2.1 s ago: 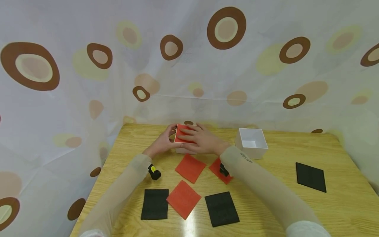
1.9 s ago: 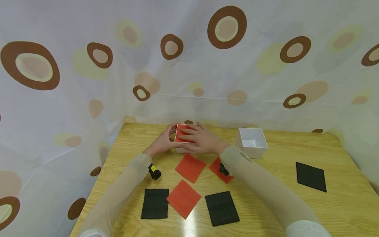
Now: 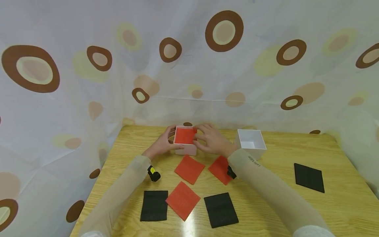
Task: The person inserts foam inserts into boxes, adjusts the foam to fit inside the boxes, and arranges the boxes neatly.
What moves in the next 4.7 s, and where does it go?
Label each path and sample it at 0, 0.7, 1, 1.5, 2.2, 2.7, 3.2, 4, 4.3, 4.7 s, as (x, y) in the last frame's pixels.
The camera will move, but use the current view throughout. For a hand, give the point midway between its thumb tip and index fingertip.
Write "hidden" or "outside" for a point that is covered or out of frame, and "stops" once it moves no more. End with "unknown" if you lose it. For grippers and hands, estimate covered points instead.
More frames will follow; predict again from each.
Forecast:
right hand: (199, 141) (195, 135) (196, 134) (205, 141) (233, 166) (234, 170) (231, 171) (230, 170) stops

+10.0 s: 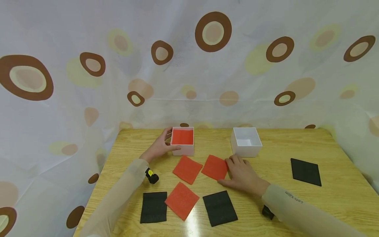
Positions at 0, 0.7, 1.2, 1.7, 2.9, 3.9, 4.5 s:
red foam square: (215, 168) (214, 167) (213, 167) (212, 166) (211, 154) (194, 134) (186, 135)
right hand: (225, 170) (224, 167) (223, 165) (222, 164) (223, 146) (206, 128) (199, 129)

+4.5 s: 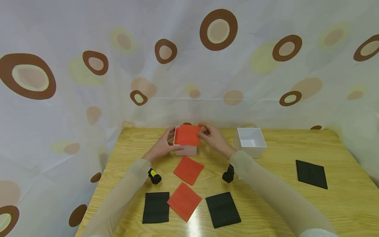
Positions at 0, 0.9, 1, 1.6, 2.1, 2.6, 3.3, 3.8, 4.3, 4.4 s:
right hand: (202, 129) (194, 136) (193, 136) (193, 134) (189, 136) stops

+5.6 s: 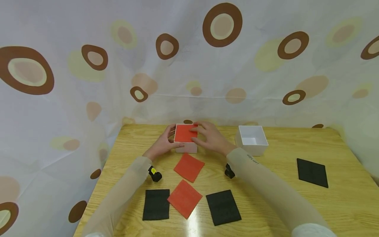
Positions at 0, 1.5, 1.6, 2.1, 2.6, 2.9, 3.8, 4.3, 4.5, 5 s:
right hand: (195, 134) (193, 137) (195, 136) (196, 139) (194, 138) (191, 139) (184, 139) (196, 143) (201, 150) (205, 166)

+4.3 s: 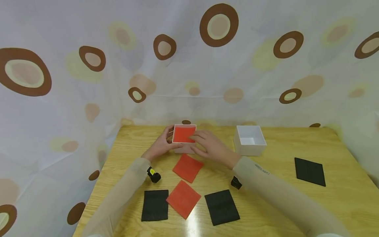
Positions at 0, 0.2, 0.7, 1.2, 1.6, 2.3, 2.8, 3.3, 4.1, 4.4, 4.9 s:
red foam square: (188, 168) (188, 168) (188, 168) (187, 167) (187, 166) (188, 165) (189, 166) (191, 166) (199, 153) (196, 140) (187, 132)
right hand: (194, 143) (199, 150) (204, 165) (199, 169) (199, 168) (198, 166) (199, 164) (200, 163) (210, 151) (207, 139) (199, 132)

